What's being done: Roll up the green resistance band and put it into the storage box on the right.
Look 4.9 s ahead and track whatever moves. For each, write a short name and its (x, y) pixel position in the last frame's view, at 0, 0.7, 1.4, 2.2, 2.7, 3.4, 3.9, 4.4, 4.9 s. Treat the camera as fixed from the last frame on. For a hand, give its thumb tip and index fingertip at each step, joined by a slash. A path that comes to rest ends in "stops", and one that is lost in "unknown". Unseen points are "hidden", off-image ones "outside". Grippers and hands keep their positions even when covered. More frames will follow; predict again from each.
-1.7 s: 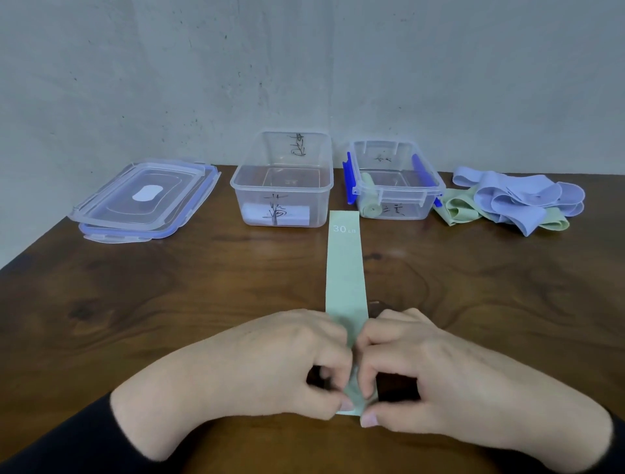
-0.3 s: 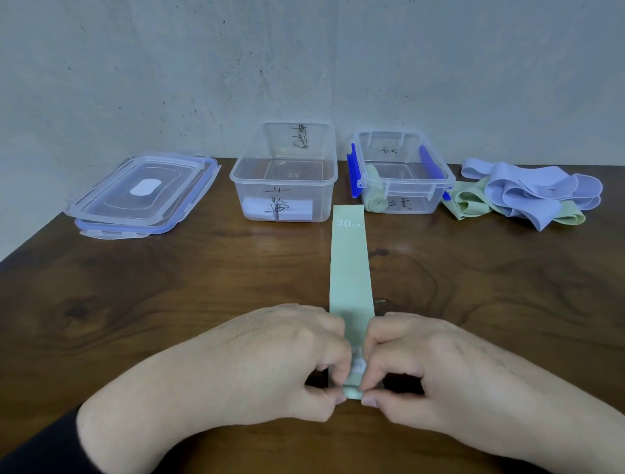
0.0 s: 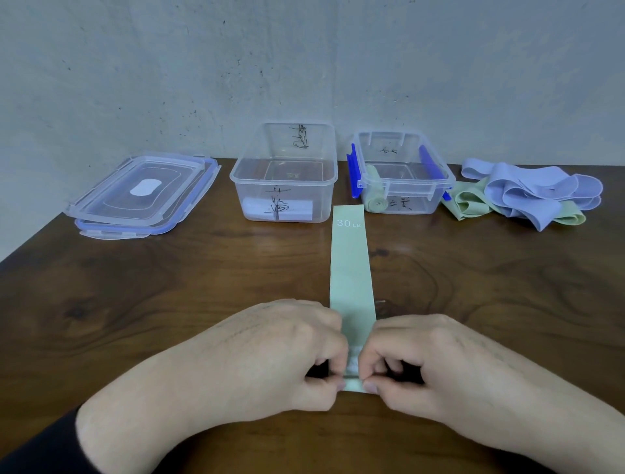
left hand: (365, 371)/(360, 362) (359, 376)/(351, 361) (360, 370)/(349, 344) (357, 360)/(348, 337) (358, 356)/(352, 335) (360, 357)/(354, 325) (361, 348)/(354, 327) (357, 344)/(353, 328) (357, 343)/(353, 327)
right hand: (364, 388)/(370, 387) (361, 379)/(359, 372) (358, 369)/(361, 361) (358, 360)/(353, 352) (358, 362)/(359, 353) (362, 357)/(360, 346) (362, 355)/(363, 340) (361, 358)/(357, 334) (360, 358)/(359, 331)

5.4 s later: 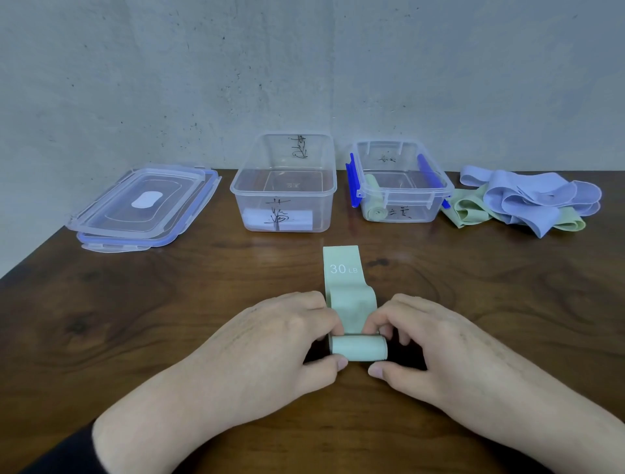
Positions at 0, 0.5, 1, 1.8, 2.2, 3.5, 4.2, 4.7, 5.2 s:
green resistance band: (352, 312) (351, 312) (350, 315) (350, 320) (351, 320) (353, 326) (351, 318) (350, 306) (361, 272)
left hand: (357, 354)/(352, 336) (358, 353)/(353, 328) (355, 350)/(351, 329) (354, 358)/(349, 324) (358, 353)/(353, 320) (356, 346)/(353, 314) (351, 335)/(348, 305) (342, 304)/(344, 297) (349, 279)/(349, 241)
right hand: (362, 369)/(361, 340) (364, 368)/(359, 339) (360, 370)/(359, 340) (364, 355)/(359, 342) (365, 356)/(362, 341) (363, 359)/(365, 336) (364, 323)/(354, 311) (362, 293)/(348, 297) (356, 284)/(353, 262)

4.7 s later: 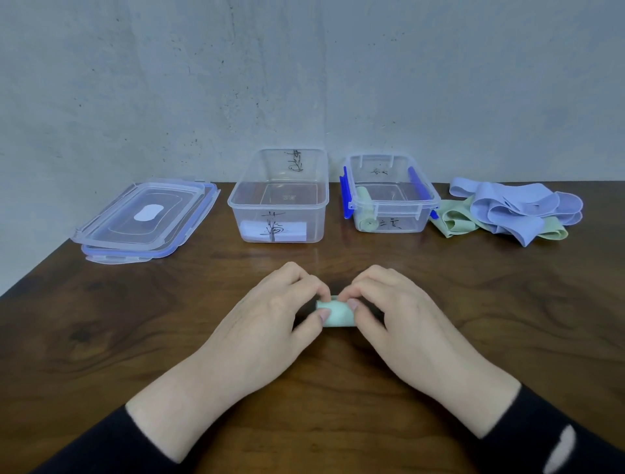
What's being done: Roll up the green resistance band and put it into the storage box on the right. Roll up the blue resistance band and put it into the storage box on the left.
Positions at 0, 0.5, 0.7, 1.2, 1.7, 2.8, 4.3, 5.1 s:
green resistance band: (336, 313) (344, 282) (354, 283) (353, 284) (361, 266) (382, 162) (360, 181) (360, 181)
left hand: (332, 312)/(333, 305) (339, 288)/(339, 251) (348, 284)/(356, 249) (347, 295)/(357, 244) (354, 260)/(359, 259) (367, 193)/(343, 174) (380, 181)/(364, 155) (429, 234)/(411, 260)
right hand: (351, 301)/(338, 305) (346, 293)/(342, 272) (352, 290)/(353, 275) (357, 294)/(354, 274) (369, 269)/(353, 257) (378, 163)/(391, 166) (375, 138)/(381, 159) (518, 237)/(514, 227)

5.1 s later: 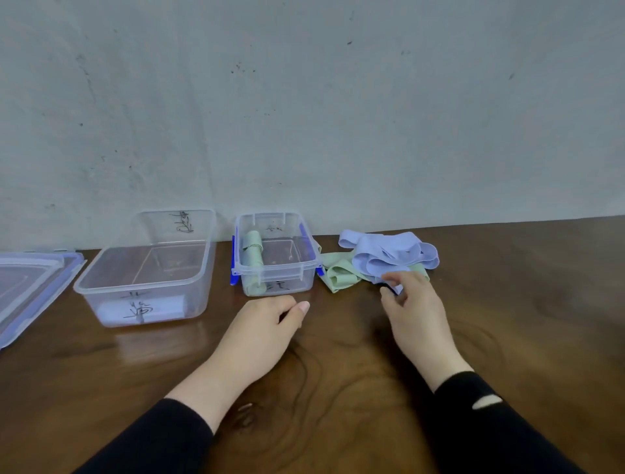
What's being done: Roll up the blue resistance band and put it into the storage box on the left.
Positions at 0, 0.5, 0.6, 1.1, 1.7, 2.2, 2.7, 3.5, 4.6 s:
blue resistance band: (387, 254) (390, 256) (394, 256) (359, 310) (246, 365) (256, 386) (248, 407) (235, 439) (230, 408)
left hand: (305, 299)/(291, 328) (306, 301)/(296, 330) (306, 302)/(297, 331) (333, 373)/(333, 302) (129, 384)/(164, 393) (181, 402)/(210, 405) (214, 404)/(242, 377) (197, 383)/(216, 355) (195, 361)/(209, 327)
right hand: (386, 290)/(382, 281) (408, 279)/(401, 289) (411, 272)/(407, 283) (317, 335)/(321, 349) (266, 367)/(271, 387) (304, 354)/(304, 370) (271, 368)/(282, 326) (252, 372)/(249, 331) (236, 361)/(234, 326)

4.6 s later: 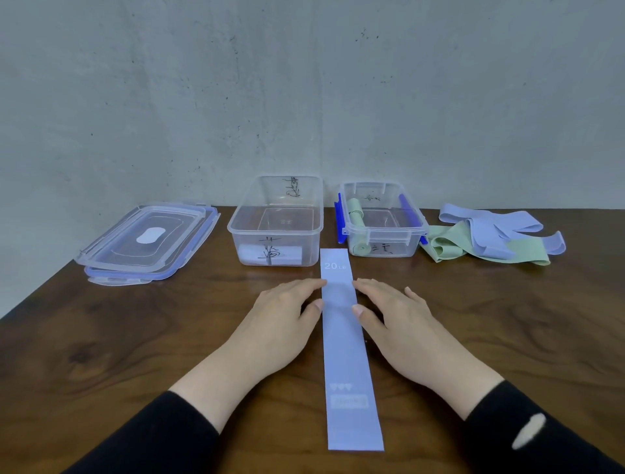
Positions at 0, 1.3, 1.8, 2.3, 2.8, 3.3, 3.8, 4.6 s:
blue resistance band: (346, 342) (345, 337) (345, 334) (344, 333) (345, 332) (344, 329) stops
left hand: (322, 296)/(330, 272) (350, 430)/(335, 423) (340, 414)/(335, 419) (358, 408)/(354, 405) (348, 395)/(340, 395) (354, 401)/(341, 386) (349, 387)/(340, 378) (351, 378)/(343, 367)
right hand: (356, 302)/(350, 275) (362, 436)/(374, 430) (362, 420)/(365, 425) (361, 426)/(367, 426) (361, 406)/(367, 412) (358, 405)/(356, 401) (356, 408)/(362, 397) (357, 398)/(364, 390)

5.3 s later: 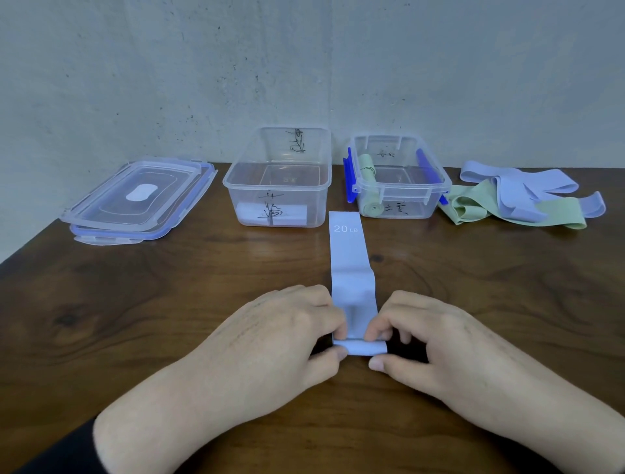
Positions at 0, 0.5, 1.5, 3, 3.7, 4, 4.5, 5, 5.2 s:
blue resistance band: (353, 291) (352, 292) (353, 294) (354, 297) (354, 300) (354, 300) (355, 302) stops
left hand: (356, 342)/(352, 333) (356, 344)/(352, 328) (355, 343)/(349, 324) (355, 341)/(351, 319) stops
right hand: (365, 366)/(370, 354) (366, 364)/(368, 344) (369, 347)/(367, 342) (371, 347)/(372, 339) (370, 347)/(371, 339) (368, 351)/(371, 335) (367, 353)/(369, 331) (369, 355)/(372, 332) (371, 345)/(373, 336)

